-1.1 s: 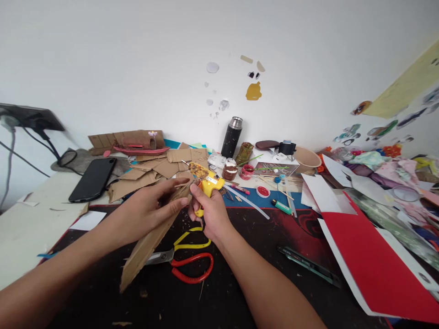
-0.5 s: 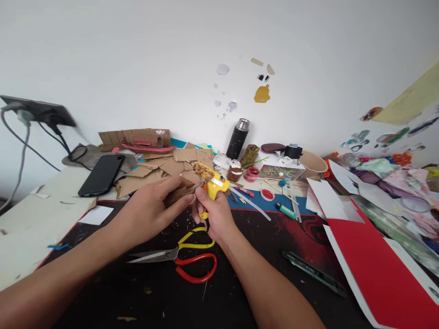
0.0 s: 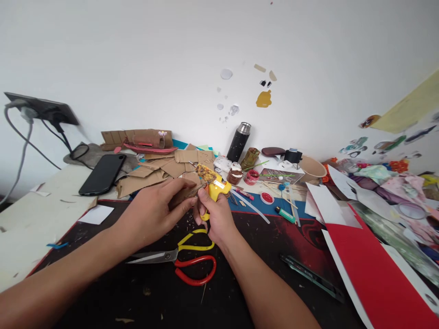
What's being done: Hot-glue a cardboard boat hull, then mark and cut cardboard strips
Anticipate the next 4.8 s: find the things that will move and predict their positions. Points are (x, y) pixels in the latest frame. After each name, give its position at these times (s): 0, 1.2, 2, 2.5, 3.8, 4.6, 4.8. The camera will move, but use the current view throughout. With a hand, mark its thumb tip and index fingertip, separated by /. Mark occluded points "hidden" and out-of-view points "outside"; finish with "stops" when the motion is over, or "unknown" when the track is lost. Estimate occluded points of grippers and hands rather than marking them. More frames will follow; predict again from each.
left hand: (195, 198)/(191, 194) (193, 197)/(185, 202) (192, 194)/(185, 197) stops
right hand: (198, 186)/(203, 212) (198, 187)/(202, 211) (198, 187)/(201, 208) (196, 188)/(201, 204) stops

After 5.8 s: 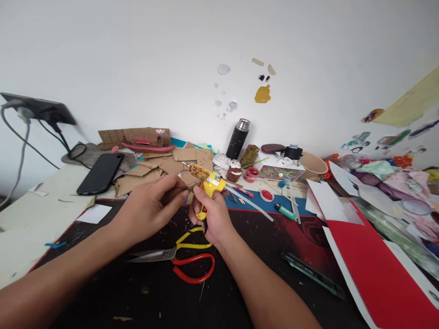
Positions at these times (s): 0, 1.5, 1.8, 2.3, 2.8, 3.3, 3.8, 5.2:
brown cardboard boat hull: (173, 196) (147, 246) (146, 246) (146, 249) (148, 246) (152, 238) (143, 248) (178, 195)
left hand: (186, 192)/(180, 198) (191, 187)/(184, 191) (193, 186)/(192, 200) (193, 187)/(193, 198) (192, 189)/(183, 193) (192, 188)/(183, 191) (194, 192)/(185, 195) (194, 195)/(188, 187)
right hand: (193, 185)/(199, 206) (200, 181)/(200, 207) (201, 180)/(200, 207) (199, 182)/(201, 208) (198, 182)/(197, 205) (202, 180)/(199, 201) (193, 183)/(197, 203) (200, 179)/(204, 204)

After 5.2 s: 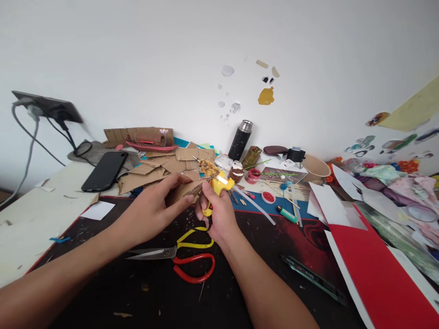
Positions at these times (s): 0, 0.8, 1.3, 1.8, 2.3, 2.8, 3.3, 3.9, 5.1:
brown cardboard boat hull: (180, 194) (179, 192) (179, 194) (153, 231) (151, 236) (148, 242) (141, 242) (175, 196) (179, 196)
left hand: (196, 195)/(190, 186) (195, 193)/(191, 185) (196, 195)/(191, 191) (195, 186)/(189, 189) (194, 189)/(190, 191) (194, 187)/(187, 193) (194, 193)/(186, 193) (192, 194)/(189, 193) (192, 196)/(185, 202)
right hand: (203, 179)/(206, 204) (194, 185)/(201, 203) (196, 184)/(202, 202) (200, 182)/(202, 199) (200, 183)/(203, 203) (194, 187)/(198, 202) stops

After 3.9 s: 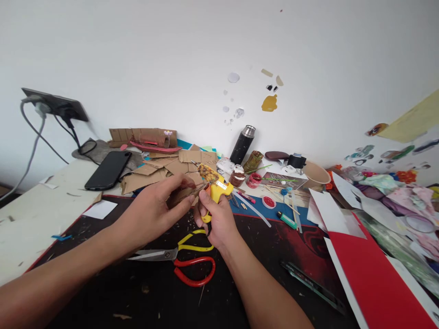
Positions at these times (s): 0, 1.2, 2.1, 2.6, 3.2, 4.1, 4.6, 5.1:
brown cardboard boat hull: (180, 197) (183, 198) (182, 198) (182, 198) (151, 235) (144, 246) stops
left hand: (196, 196)/(192, 195) (196, 198)/(189, 204) (194, 197)/(191, 201) (192, 197)/(191, 200) (192, 184)/(186, 186) (194, 190)/(198, 206) stops
right hand: (200, 189)/(204, 208) (199, 189)/(204, 211) (199, 189)/(204, 213) (197, 189)/(203, 213) (201, 187)/(201, 194) (208, 184)/(206, 196) (212, 183)/(208, 195) (211, 184)/(204, 190)

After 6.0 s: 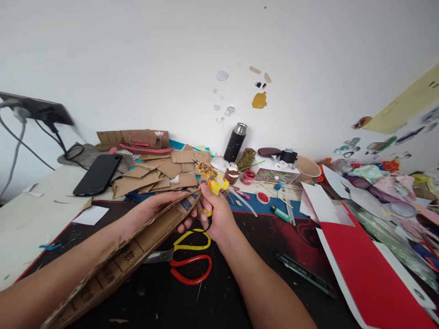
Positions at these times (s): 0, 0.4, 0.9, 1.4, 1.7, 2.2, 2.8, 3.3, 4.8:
yellow hot glue gun: (215, 184) (218, 182) (219, 181) (219, 182) (221, 181) (218, 182) (212, 184) (202, 188) (209, 186)
brown cardboard boat hull: (136, 249) (156, 244) (161, 243) (152, 248) (156, 232) (139, 229) (153, 227) (150, 234) (153, 223)
left hand: (189, 194)/(194, 208) (188, 185)/(195, 201) (190, 207)/(194, 204) (194, 217)/(195, 211) (189, 200)/(187, 195) (177, 191)/(173, 185) (175, 192)/(172, 182) (186, 191)/(183, 194) (163, 198)/(154, 203)
right hand: (202, 183)/(207, 207) (206, 182)/(206, 195) (206, 180)/(206, 189) (205, 179)/(205, 187) (209, 178)/(206, 184) (205, 179)/(200, 184) (199, 182)/(192, 188) (194, 184)/(193, 218) (199, 179)/(190, 189)

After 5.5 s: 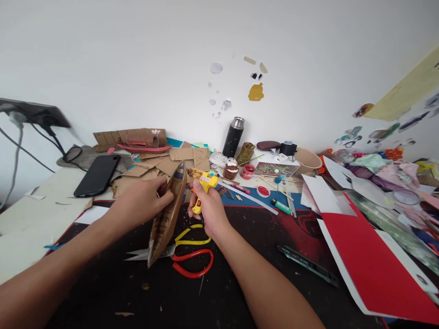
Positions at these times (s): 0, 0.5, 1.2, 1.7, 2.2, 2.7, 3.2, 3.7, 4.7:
yellow hot glue gun: (204, 182) (203, 185) (196, 188) (194, 192) (192, 193) (200, 186) (197, 188) (200, 187) (208, 182)
brown cardboard boat hull: (166, 218) (171, 220) (166, 225) (156, 231) (149, 237) (144, 237) (177, 193) (179, 195) (139, 210)
left hand: (170, 191)/(160, 195) (177, 193)/(169, 196) (175, 181)/(174, 179) (185, 185)/(173, 179) (182, 186)/(171, 182) (180, 183)/(171, 181) (185, 192)/(178, 190) (184, 192)/(179, 192) (160, 165)/(158, 171)
right hand: (192, 176)/(190, 192) (183, 183)/(190, 196) (176, 191)/(185, 206) (167, 194)/(182, 211) (161, 199)/(178, 211) (181, 185)/(188, 204) (182, 187)/(188, 207) (184, 185)/(190, 206) (194, 177)/(193, 189)

